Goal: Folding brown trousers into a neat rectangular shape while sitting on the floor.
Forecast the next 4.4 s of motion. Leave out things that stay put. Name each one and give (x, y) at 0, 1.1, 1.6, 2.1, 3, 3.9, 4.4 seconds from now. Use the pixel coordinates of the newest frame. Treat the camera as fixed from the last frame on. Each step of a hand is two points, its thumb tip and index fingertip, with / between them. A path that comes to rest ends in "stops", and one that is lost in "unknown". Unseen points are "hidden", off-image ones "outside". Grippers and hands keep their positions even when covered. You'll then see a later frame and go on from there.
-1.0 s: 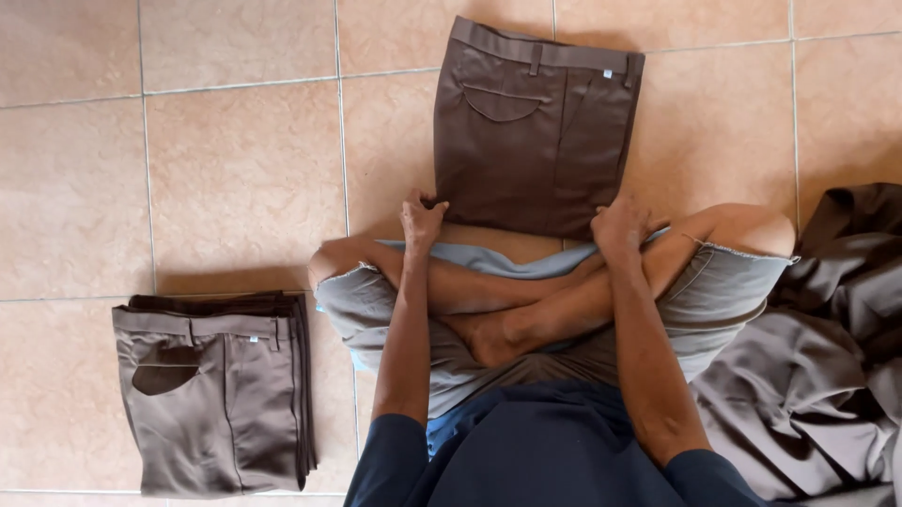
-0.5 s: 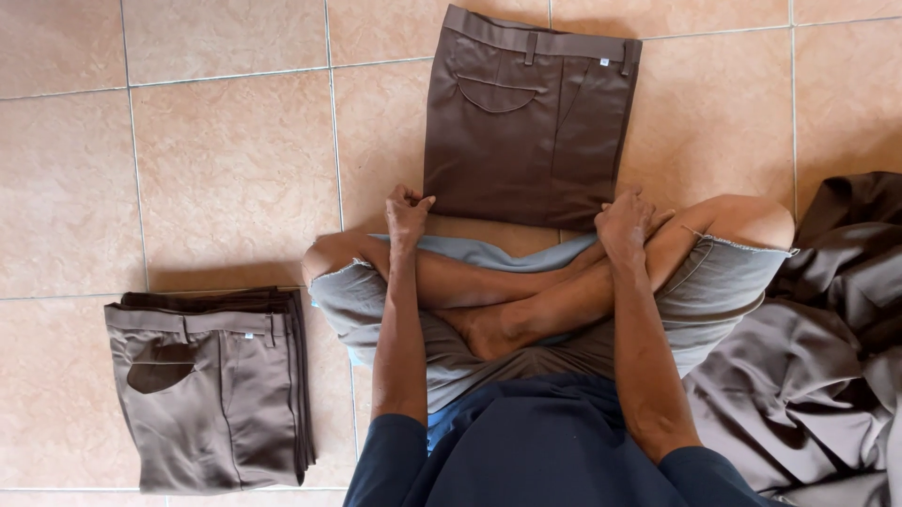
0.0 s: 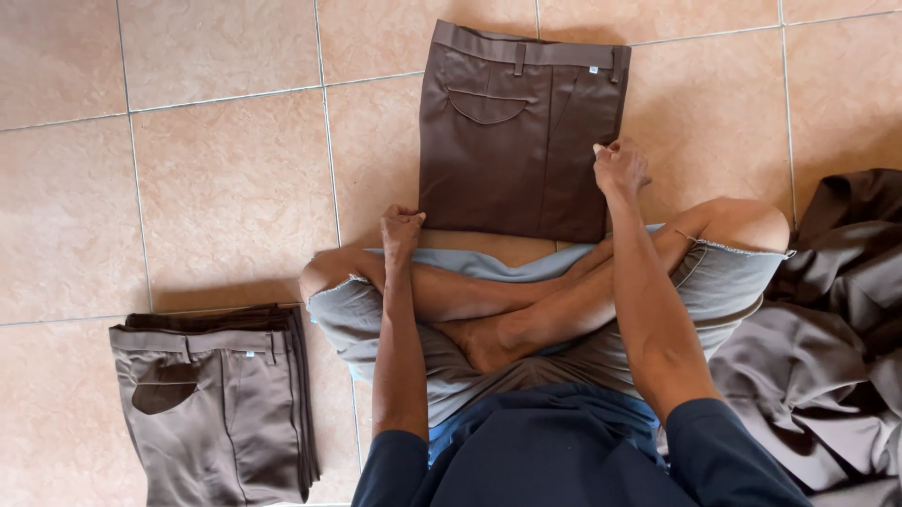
folded brown trousers: (521, 137) (521, 133) (513, 139) (477, 142) (480, 157) stops
left hand: (422, 215)/(414, 213) (424, 218)/(411, 214) (438, 224)/(435, 240) (388, 141)/(362, 134) (468, 209)/(430, 194) (447, 175)/(410, 170) (435, 164)/(395, 152)
right hand: (601, 149)/(610, 152) (604, 224)/(613, 225) (569, 86)/(584, 49) (564, 171)/(585, 158) (532, 186)/(543, 152) (538, 172)/(545, 146) (564, 162)/(582, 144)

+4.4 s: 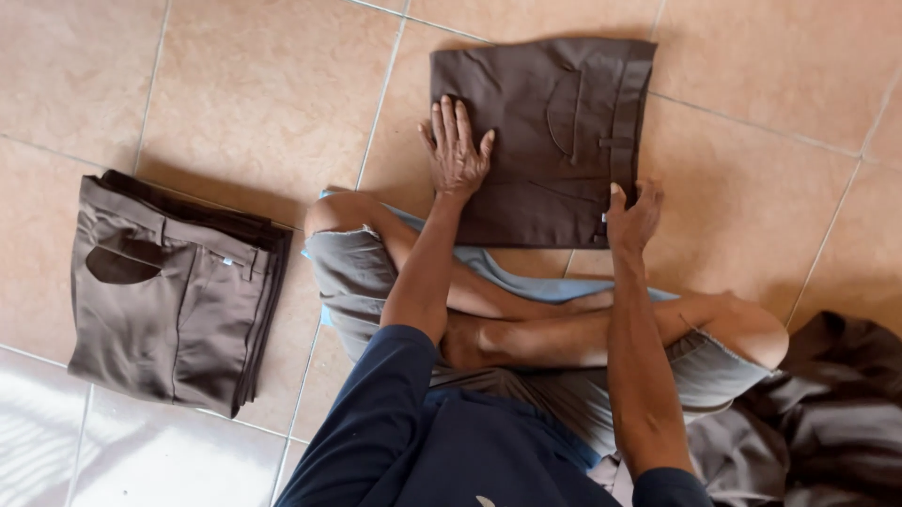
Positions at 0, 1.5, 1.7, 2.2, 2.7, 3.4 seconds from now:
folded brown trousers: (541, 145) (547, 152) (542, 154) (551, 160) (559, 158) (503, 132)
left hand: (493, 132)/(459, 103) (464, 183)/(436, 163) (456, 172)/(426, 169) (479, 157)/(460, 135) (476, 147)/(455, 126) (393, 131)/(385, 111)
right hand: (614, 184)/(639, 175) (602, 193)/(632, 191) (598, 189)/(632, 189) (604, 191)/(633, 179) (603, 194)/(639, 186) (589, 155)/(593, 125)

